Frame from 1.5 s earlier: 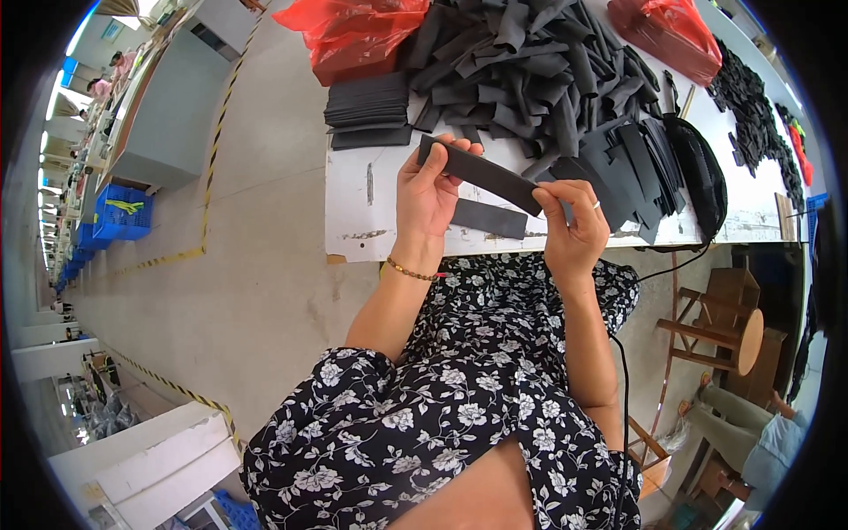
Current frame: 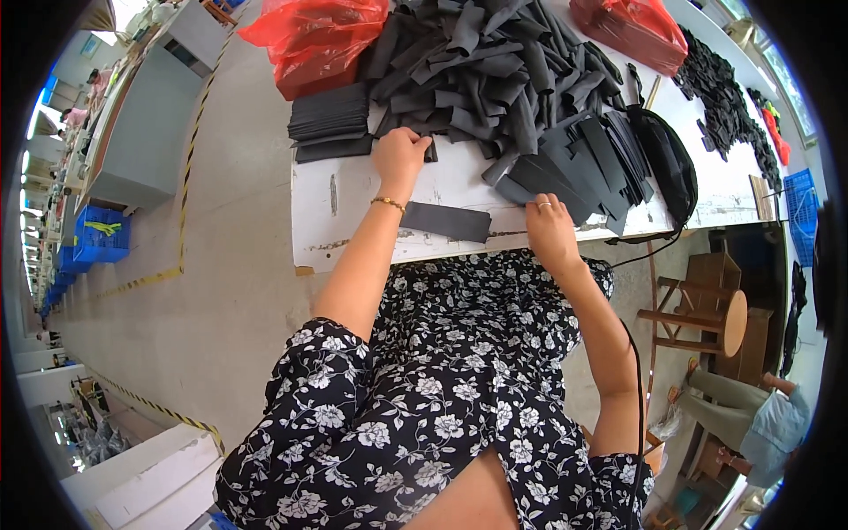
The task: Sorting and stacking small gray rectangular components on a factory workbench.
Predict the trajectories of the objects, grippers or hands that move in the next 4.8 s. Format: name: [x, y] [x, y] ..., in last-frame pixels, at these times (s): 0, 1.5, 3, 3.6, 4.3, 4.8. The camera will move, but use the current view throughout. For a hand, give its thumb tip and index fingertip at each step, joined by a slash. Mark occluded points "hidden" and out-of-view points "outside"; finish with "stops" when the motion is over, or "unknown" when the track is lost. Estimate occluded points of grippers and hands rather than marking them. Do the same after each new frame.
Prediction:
gray fabric sleeve: [429, 148] [426, 156] [385, 165] [404, 164] [417, 172] [413, 173]
flat dark insert strip: hidden [519, 192] [482, 208] [480, 198] hidden hidden
left hand: [432, 135]/[415, 145] [423, 150]/[435, 152] [442, 160]/[469, 158] [455, 164]/[485, 161] [447, 154]/[475, 149] [441, 153]/[472, 148]
right hand: [535, 223]/[533, 212] [524, 209]/[523, 185] [495, 241]/[503, 219] [491, 215]/[492, 208] [492, 209]/[497, 202] [491, 214]/[495, 200]

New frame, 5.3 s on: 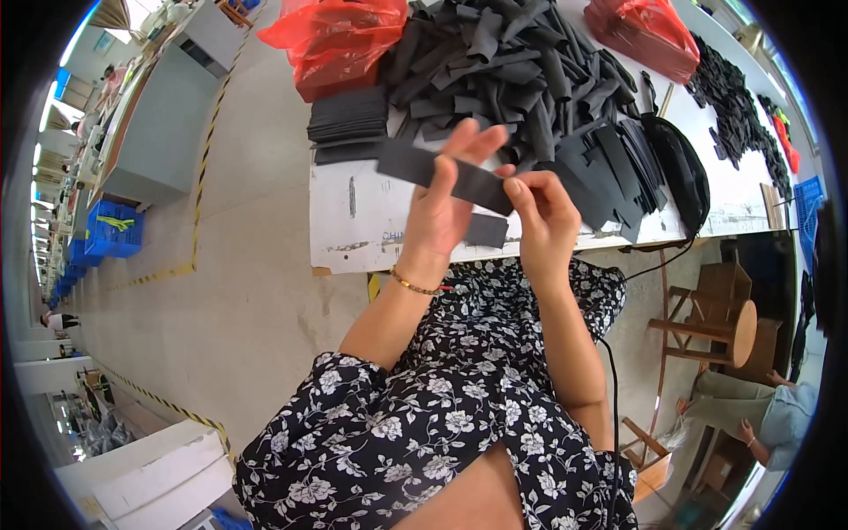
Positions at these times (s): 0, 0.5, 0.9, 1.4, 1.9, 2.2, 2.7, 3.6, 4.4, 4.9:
gray fabric sleeve: [448, 174] [469, 186] [450, 201] [476, 222] [483, 231] stops
gray fabric sleeve: hidden [523, 172] [523, 172] [523, 172] [521, 174] [523, 179] [476, 153] [450, 164] [461, 164] [476, 169]
flat dark insert strip: hidden hidden hidden hidden hidden [570, 186] [550, 202] [531, 216] [520, 202] [532, 198]
left hand: [439, 155]/[474, 135] [422, 153]/[432, 146] [409, 164]/[419, 162] [439, 170]/[435, 159] [517, 164]/[511, 165] [522, 166]/[516, 168] [473, 169]/[477, 141] [462, 167]/[468, 154] [466, 158]/[475, 159] [489, 169]/[494, 158]
right hand: [510, 187]/[514, 187] [497, 217]/[509, 201] [513, 229]/[518, 210] [506, 237]/[519, 214] [560, 216]/[563, 206] [596, 202]/[591, 181] [562, 193]/[576, 188] [532, 241]/[542, 203] [538, 222]/[539, 197] [544, 218]/[543, 193]

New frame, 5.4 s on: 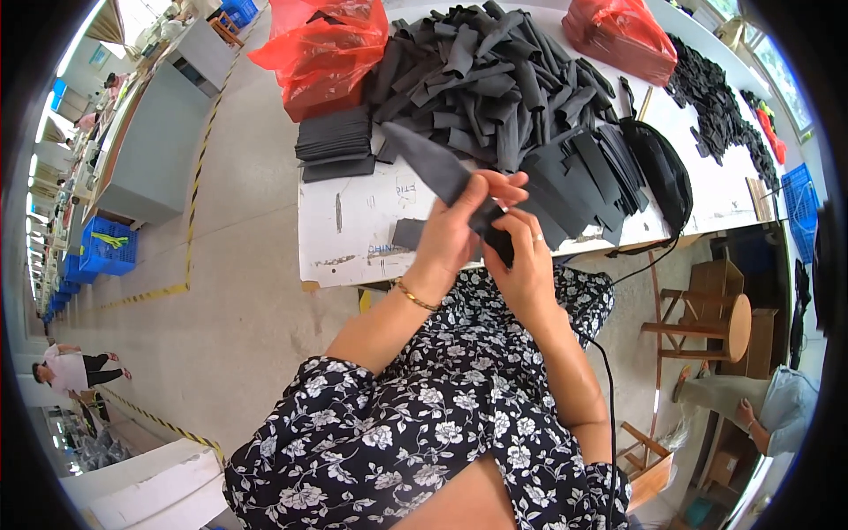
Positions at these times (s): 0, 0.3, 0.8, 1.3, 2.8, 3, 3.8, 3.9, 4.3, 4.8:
gray fabric sleeve: [437, 167] [436, 171] [438, 181] [441, 187] [439, 238] [449, 239] stops
flat dark insert strip: hidden hidden hidden hidden hidden hidden [520, 218] [521, 231] [565, 219] [510, 232]
left hand: [478, 179]/[502, 180] [471, 172]/[499, 173] [454, 164]/[479, 159] [462, 172]/[486, 165] [396, 198]/[393, 191] [420, 147]/[418, 144] [421, 181]/[430, 184] [413, 186]/[425, 186] [430, 182]/[441, 175] [443, 172]/[451, 170]
right hand: [489, 244]/[499, 217] [494, 232]/[498, 216] [502, 220]/[504, 215] [505, 218]/[505, 212] [478, 231]/[489, 226] [538, 216]/[549, 205] [520, 237]/[525, 223] [513, 250]/[521, 230] [575, 222]/[572, 209] [505, 246]/[517, 223]

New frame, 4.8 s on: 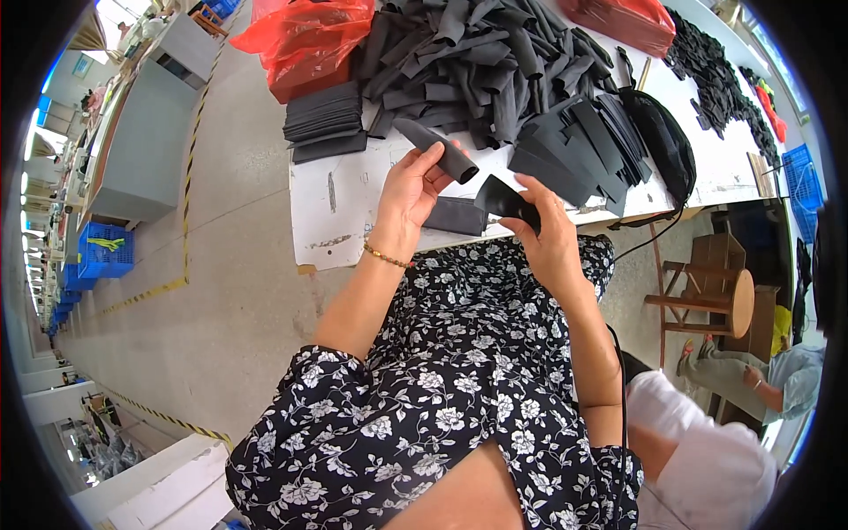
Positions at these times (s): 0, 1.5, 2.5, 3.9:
gray fabric sleeve: [437, 150] [407, 151] [434, 163] [455, 166]
flat dark insert strip: [510, 204] [491, 195] hidden hidden
left hand: [437, 144]/[445, 142] [452, 150]/[478, 151] [451, 146]/[477, 142] [404, 152]/[413, 141]
right hand: [505, 219]/[517, 195] [504, 218]/[514, 201] [499, 196]/[504, 191] [514, 185]/[524, 181]

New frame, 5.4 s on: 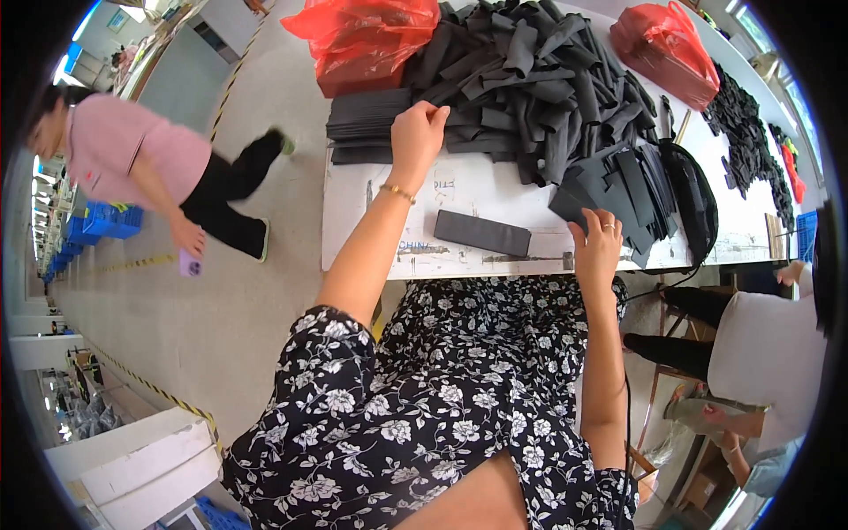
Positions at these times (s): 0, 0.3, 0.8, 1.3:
gray fabric sleeve: hidden hidden [416, 126] [436, 165]
flat dark insert strip: hidden hidden [572, 220] [529, 240]
left hand: [454, 119]/[445, 116] [466, 121]/[456, 109] [449, 131]/[442, 140] [458, 180]/[455, 158]
right hand: [572, 229]/[583, 206] [571, 238]/[573, 223] [583, 228]/[590, 227] [520, 275]/[544, 266]

